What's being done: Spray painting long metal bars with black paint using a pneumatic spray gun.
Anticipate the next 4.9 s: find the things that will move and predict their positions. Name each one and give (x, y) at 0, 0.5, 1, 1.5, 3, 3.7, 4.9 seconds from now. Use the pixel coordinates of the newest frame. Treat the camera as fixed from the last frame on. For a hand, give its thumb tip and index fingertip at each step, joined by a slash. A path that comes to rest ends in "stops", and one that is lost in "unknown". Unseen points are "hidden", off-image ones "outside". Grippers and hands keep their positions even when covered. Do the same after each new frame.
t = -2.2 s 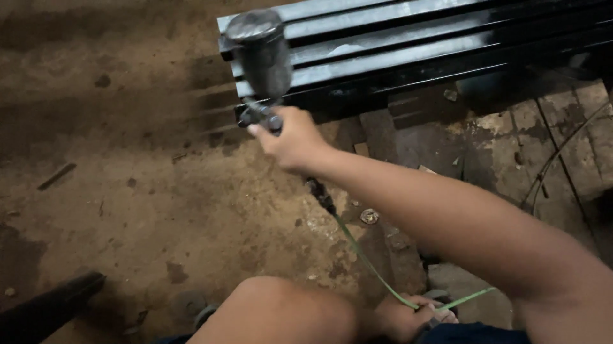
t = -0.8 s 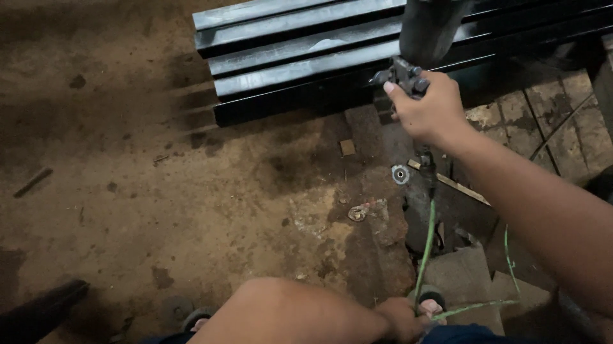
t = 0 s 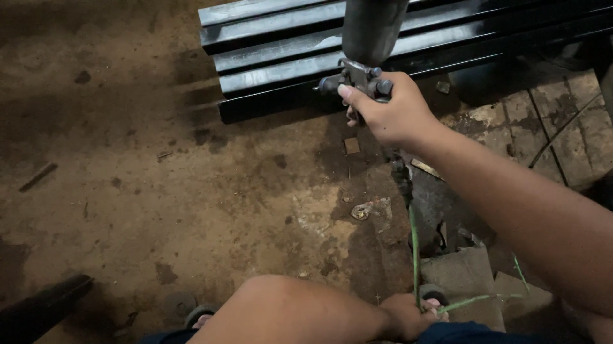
metal spray gun with paint cup: (364, 76) (401, 69) (474, 47) (540, 47) (261, 80) (350, 57) (505, 37)
green air hose: (417, 285) (422, 284) (427, 269) (437, 271) (385, 266) (400, 275) (425, 258)
left hand: (443, 311)/(431, 322) (443, 310)/(427, 321) (440, 296)/(416, 311) (447, 291)/(425, 306) (407, 264)/(414, 285) (418, 278)/(411, 299) (441, 274)/(420, 293)
right hand: (343, 90)/(350, 106) (379, 80)/(386, 101) (453, 53)/(456, 72) (517, 52)/(530, 61) (247, 92)/(264, 107) (333, 67)/(344, 86) (486, 34)/(489, 50)

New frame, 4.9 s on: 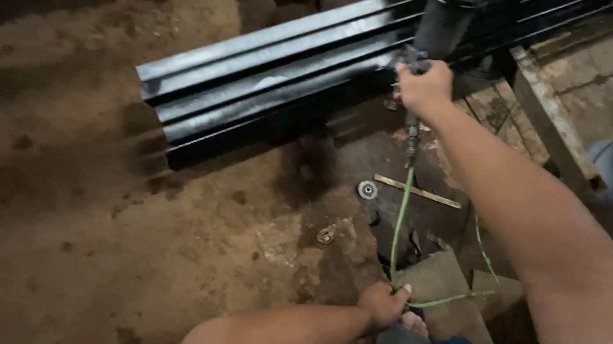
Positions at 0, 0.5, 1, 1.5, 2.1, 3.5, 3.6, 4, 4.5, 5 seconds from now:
metal spray gun with paint cup: (417, 62) (455, 51) (448, 55) (425, 57) (403, 64) (333, 77) (328, 77) (302, 86) (266, 95) (224, 101)
green air hose: (393, 270) (393, 256) (395, 261) (393, 266) (392, 269) (388, 274) (386, 273) (379, 276) (370, 276) (354, 274)
left hand: (409, 285)/(394, 307) (405, 269)/(398, 290) (405, 274)/(394, 295) (404, 278)/(397, 298) (403, 282)/(395, 301) (398, 294)/(409, 303) (396, 293)/(408, 304) (391, 293)/(403, 305) (385, 293)/(396, 302) (372, 289)/(387, 297)
right hand: (400, 61)/(406, 74) (436, 52)/(436, 68) (430, 55)/(437, 64) (407, 59)/(410, 75) (385, 66)/(386, 83) (316, 84)/(322, 103) (311, 85)/(318, 102) (286, 92)/(294, 109) (251, 104)/(261, 119) (210, 111)/(227, 130)

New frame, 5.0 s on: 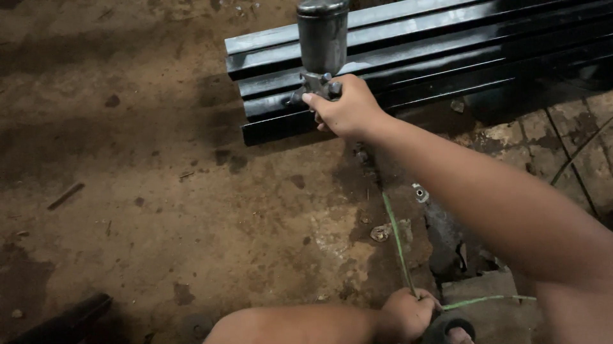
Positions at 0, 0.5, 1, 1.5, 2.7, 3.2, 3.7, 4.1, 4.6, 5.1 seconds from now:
metal spray gun with paint cup: (320, 86) (282, 98) (278, 97) (324, 87) (439, 64) (479, 59) (510, 52) (533, 45) (564, 40) (595, 43)
green air hose: (408, 281) (401, 283) (396, 284) (406, 284) (441, 283) (448, 283) (451, 281) (452, 277) (460, 275) (461, 270)
left hand: (426, 300)/(442, 312) (422, 297)/(437, 310) (415, 297)/(433, 310) (425, 302)/(442, 313) (458, 310)/(474, 327) (464, 307)/(476, 324) (465, 295)/(456, 317) (468, 292)/(460, 309) (473, 288)/(464, 296) (473, 284)/(458, 278)
right hand: (304, 95)/(318, 117) (268, 110)/(286, 127) (266, 106)/(284, 126) (307, 95)/(324, 116) (418, 71)/(421, 89) (455, 62)/(456, 79) (487, 55)/(489, 71) (511, 46)/(519, 56) (542, 39)/(559, 44) (586, 30)/(606, 22)

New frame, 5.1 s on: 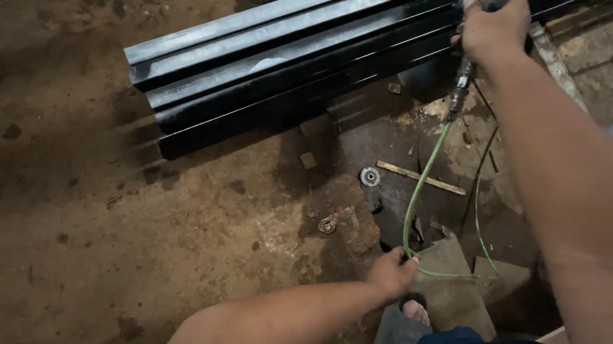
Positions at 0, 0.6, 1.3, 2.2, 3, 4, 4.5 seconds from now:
metal spray gun with paint cup: (479, 13) (456, 14) (384, 26) (328, 43) (276, 56) (184, 78) (161, 90)
green air hose: (406, 245) (410, 254) (401, 256) (391, 261) (378, 262) (352, 256) (352, 257)
left hand: (416, 256)/(405, 253) (416, 266)/(411, 267) (412, 258)/(410, 279) (403, 263)/(401, 288) (396, 257)/(393, 292) (369, 248)/(383, 274) (370, 248)/(383, 274)
right hand: (469, 2)/outside (433, 16)/(456, 16) (364, 32)/(370, 48) (309, 53)/(319, 62) (255, 66)/(263, 81) (168, 91)/(190, 107) (149, 105)/(172, 120)

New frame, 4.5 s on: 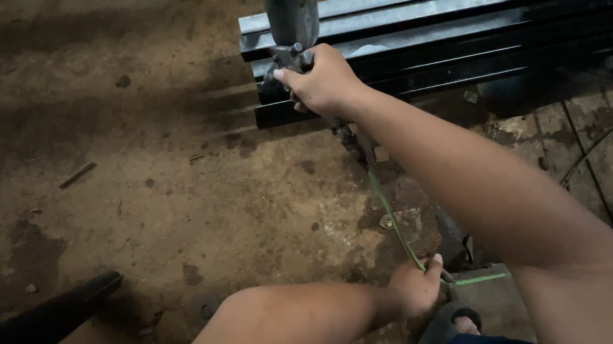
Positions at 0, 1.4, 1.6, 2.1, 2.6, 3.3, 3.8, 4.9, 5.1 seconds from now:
metal spray gun with paint cup: (292, 59) (358, 73) (399, 77) (507, 61) (607, 45) outside outside (547, 15) (528, 16)
green air hose: (415, 258) (426, 278) (433, 285) (448, 281) (475, 275) (482, 251) (477, 254) (472, 256) (472, 258)
left hand: (438, 253)/(446, 282) (451, 279)/(442, 298) (456, 291)/(447, 316) (469, 299)/(454, 316) (492, 285)/(477, 297) (494, 252)/(478, 278) (490, 257)/(482, 280) (486, 262)/(479, 286) (487, 265)/(465, 284)
right hand: (275, 72)/(295, 89) (339, 82)/(350, 103) (379, 83)/(388, 108) (481, 61)/(483, 81) (579, 49)/(598, 49) outside (587, 14)/(599, 23) (520, 18)/(528, 33) (502, 22)/(512, 30)

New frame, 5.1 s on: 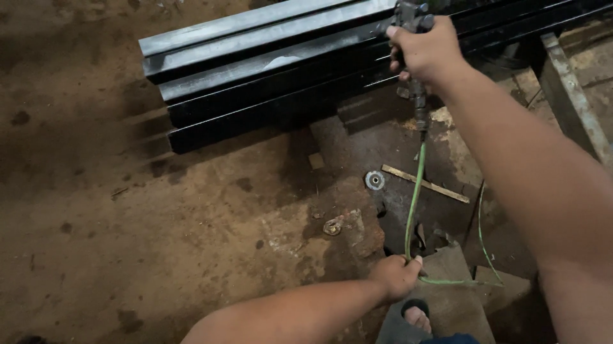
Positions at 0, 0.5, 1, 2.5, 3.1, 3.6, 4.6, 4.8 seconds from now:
metal spray gun with paint cup: (412, 20) (349, 31) (290, 43) (202, 76) (237, 69) (274, 62) (346, 48) (364, 39)
green air hose: (408, 250) (396, 252) (375, 248) (355, 254) (365, 257) (371, 260) (390, 261) (393, 259)
left hand: (422, 255)/(404, 278) (415, 254)/(400, 281) (395, 248)/(386, 274) (375, 248)/(382, 273) (386, 251)/(389, 276) (393, 255)/(390, 285) (410, 260)/(404, 288) (413, 263)/(407, 289)
right hand: (391, 27)/(402, 34) (329, 42)/(339, 60) (273, 55)/(286, 73) (186, 88)/(202, 106) (221, 79)/(234, 95) (258, 72)/(267, 86) (328, 54)/(335, 68) (347, 49)/(350, 58)

